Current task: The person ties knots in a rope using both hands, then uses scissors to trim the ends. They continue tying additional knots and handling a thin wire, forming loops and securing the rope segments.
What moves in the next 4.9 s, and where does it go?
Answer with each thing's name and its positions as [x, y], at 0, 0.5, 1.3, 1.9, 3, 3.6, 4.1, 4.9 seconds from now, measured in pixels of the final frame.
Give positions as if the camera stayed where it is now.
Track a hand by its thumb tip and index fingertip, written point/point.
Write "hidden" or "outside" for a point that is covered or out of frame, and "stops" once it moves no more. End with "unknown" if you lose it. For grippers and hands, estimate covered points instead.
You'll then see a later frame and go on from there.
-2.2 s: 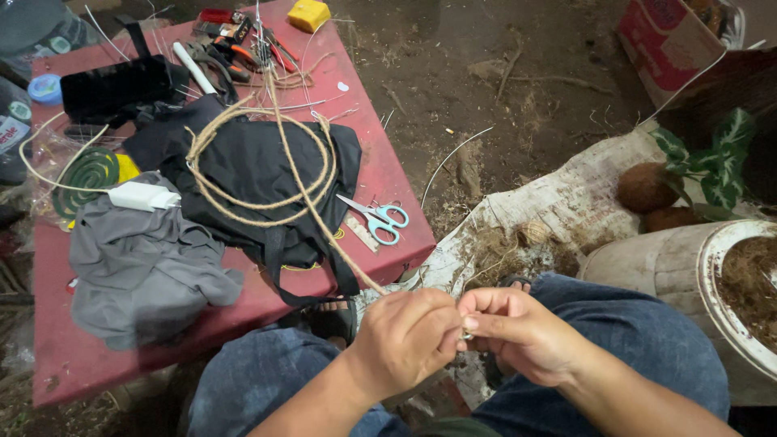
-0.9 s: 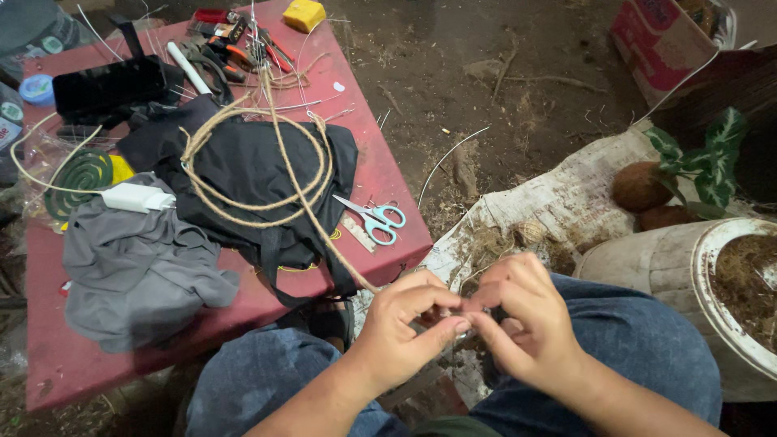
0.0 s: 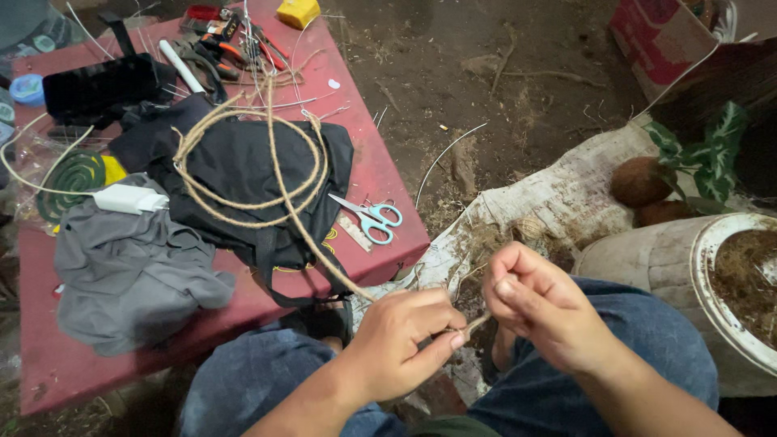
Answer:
jute rope length with wire core: [303, 232] [300, 237] [296, 241] [308, 242] [304, 248] [260, 279] [232, 335] [235, 350]
left hand: [461, 341]/[455, 334] [460, 345]/[451, 341] [462, 343]/[448, 338] [466, 356]/[456, 347] [484, 370]/[476, 347] [485, 379]/[472, 374] [451, 413]/[435, 409] [433, 405]/[429, 393]
right hand: [502, 280]/[498, 283] [508, 277]/[503, 276] [476, 345]/[482, 332] [473, 354]/[495, 353] [501, 358]/[505, 350] [511, 380]/[517, 367] [470, 418]/[485, 393] [467, 390]/[486, 378]

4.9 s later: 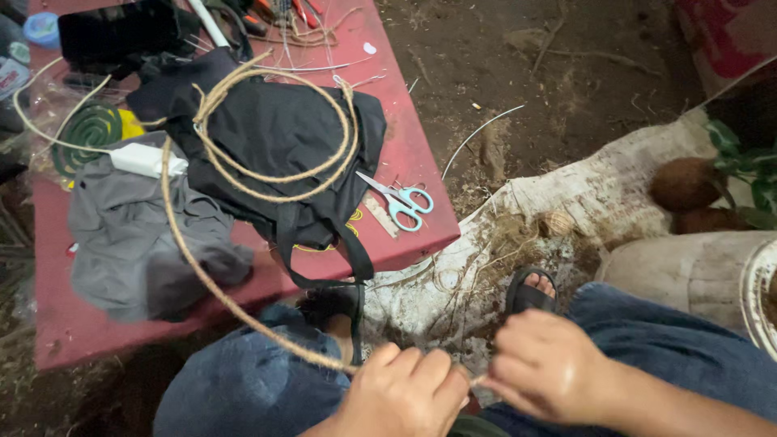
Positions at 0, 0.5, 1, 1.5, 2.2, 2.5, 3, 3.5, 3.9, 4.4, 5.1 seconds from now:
jute rope length with wire core: [250, 320] [260, 285] [278, 284] [271, 287] [260, 292] [257, 292] [217, 276] [267, 273] [300, 251] [320, 242] [322, 246]
left hand: [450, 395]/[447, 384] [475, 367]/[476, 352] [475, 368]/[477, 358] [477, 381]/[484, 358] [485, 369]/[502, 347] [494, 351]/[486, 346] [477, 377]/[467, 377] [477, 383]/[471, 378] [486, 363]/[486, 336] [522, 378]/[508, 343] [511, 373]/[525, 364]
right hand: [486, 384]/[510, 374] [521, 362]/[519, 354] [503, 380]/[506, 371] [513, 386]/[509, 378] [602, 369]/[597, 392] [587, 321]/[584, 352] [548, 366]/[573, 383] [590, 381]/[597, 395] [526, 338]/[511, 321] [513, 352]/[524, 343] [516, 348]/[519, 324]

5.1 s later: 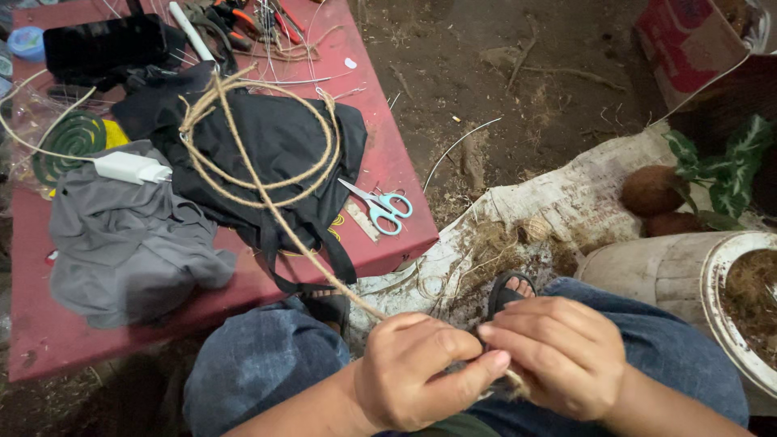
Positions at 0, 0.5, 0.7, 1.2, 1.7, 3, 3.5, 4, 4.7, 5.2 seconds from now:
jute rope length with wire core: [306, 251] [308, 255] [309, 254] [314, 277] [327, 280] [357, 256] [367, 233] [420, 256] [443, 298] [457, 338]
left hand: [488, 370]/[500, 360] [483, 352]/[469, 364] [482, 356]/[474, 348] [474, 362]/[486, 341] [477, 353]/[476, 342] [451, 292]/[457, 277] [461, 260]/[460, 253] [276, 184]/[258, 180] [229, 216]/[241, 178] [281, 199]/[301, 164]
right hand: [494, 347]/[495, 323] [493, 350]/[491, 326] [490, 347]/[489, 323] [507, 358]/[519, 358] [514, 355]/[533, 353] [540, 274]/[538, 266] [537, 250]/[510, 249] [627, 223]/[604, 237] [732, 210]/[692, 222] [671, 194]/[635, 214]

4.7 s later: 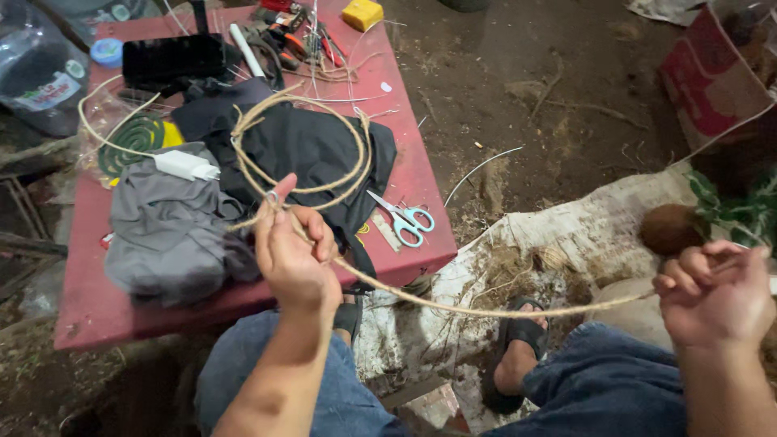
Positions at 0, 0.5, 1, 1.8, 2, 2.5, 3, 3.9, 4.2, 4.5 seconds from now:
jute rope length with wire core: [461, 311] [473, 348] [483, 362] [453, 383] [459, 367] [484, 344] [483, 347] [476, 357] [469, 368] [462, 383]
left hand: [276, 211]/[290, 179] [326, 200]/[346, 171] [367, 223]/[386, 200] [462, 313]/[469, 302] [464, 311]/[470, 301] [479, 324]/[487, 317] [482, 336]/[472, 333] [480, 339]/[473, 331] [474, 335]/[470, 329] [483, 314]/[482, 304]
right hand: [755, 257]/[714, 264] [693, 233]/[656, 248] [698, 247]/[657, 260] [524, 328]/[522, 336] [532, 327]/[522, 317] [505, 348]/[514, 349] [499, 353]/[497, 346] [500, 348]/[508, 336] [493, 345]/[509, 339] [502, 322]/[508, 318]

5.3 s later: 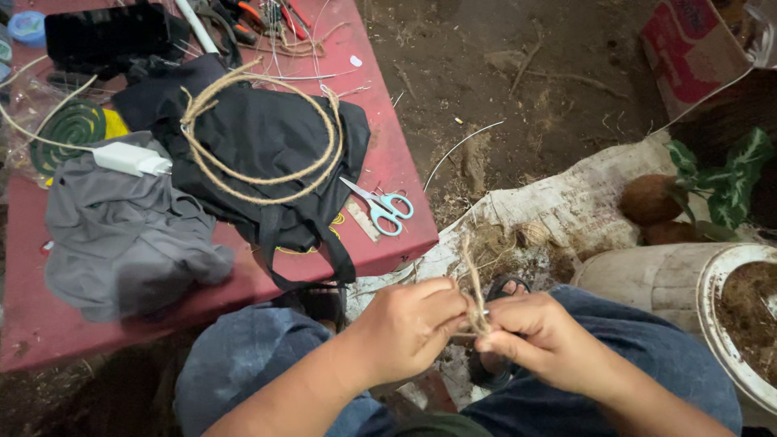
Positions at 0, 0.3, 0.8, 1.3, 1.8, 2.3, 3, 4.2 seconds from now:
jute rope length with wire core: [461, 336] [466, 335] [475, 322] [477, 314] [465, 345] [474, 374] [463, 388] [454, 354]
left hand: [461, 328]/[464, 319] [457, 342]/[461, 335] [467, 336]/[460, 346] [474, 349]/[463, 356] [458, 314]/[462, 302] [413, 243]/[418, 235] [458, 281]/[446, 288] [464, 297]/[445, 311]
right hand: [481, 344]/[495, 352] [477, 359]/[512, 355] [473, 365]/[503, 356] [477, 375]/[498, 353] [480, 334]/[483, 342] [592, 288]/[559, 311] [477, 315]/[468, 344] [477, 341]/[463, 362]

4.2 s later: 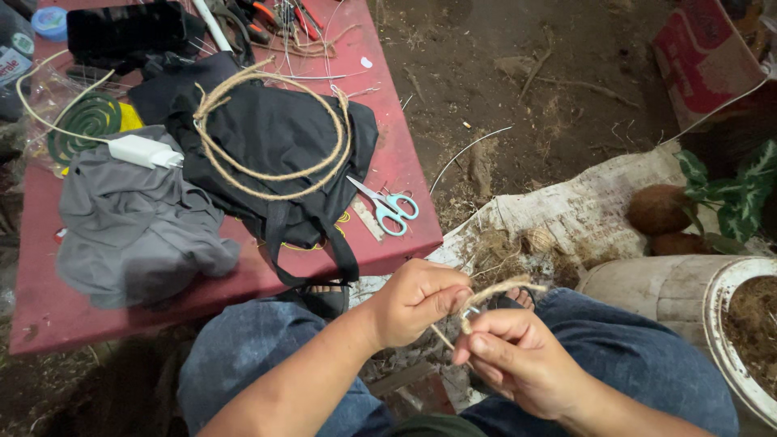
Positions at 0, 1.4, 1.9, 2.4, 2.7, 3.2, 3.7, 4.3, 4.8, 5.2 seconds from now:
jute rope length with wire core: [454, 351] [451, 332] [440, 356] [433, 341] [444, 345] [441, 298] [433, 294] [393, 294] [401, 267] [436, 276]
left hand: [466, 294]/[448, 307] [440, 240]/[440, 238] [377, 188]/[388, 189] [362, 180]/[374, 187] [359, 176]/[374, 172] [377, 225]/[429, 233] [368, 215]/[397, 242] [331, 210]/[340, 207] [484, 308]/[479, 276] [481, 327]/[476, 310]
right hand: [478, 339]/[464, 359] [536, 248]/[530, 240] [593, 210]/[580, 215] [556, 214]/[531, 210] [556, 221]/[534, 194] [583, 207]/[581, 173] [564, 216]/[557, 183] [570, 235]/[558, 233] [517, 285]/[510, 280] [520, 293]/[507, 274]

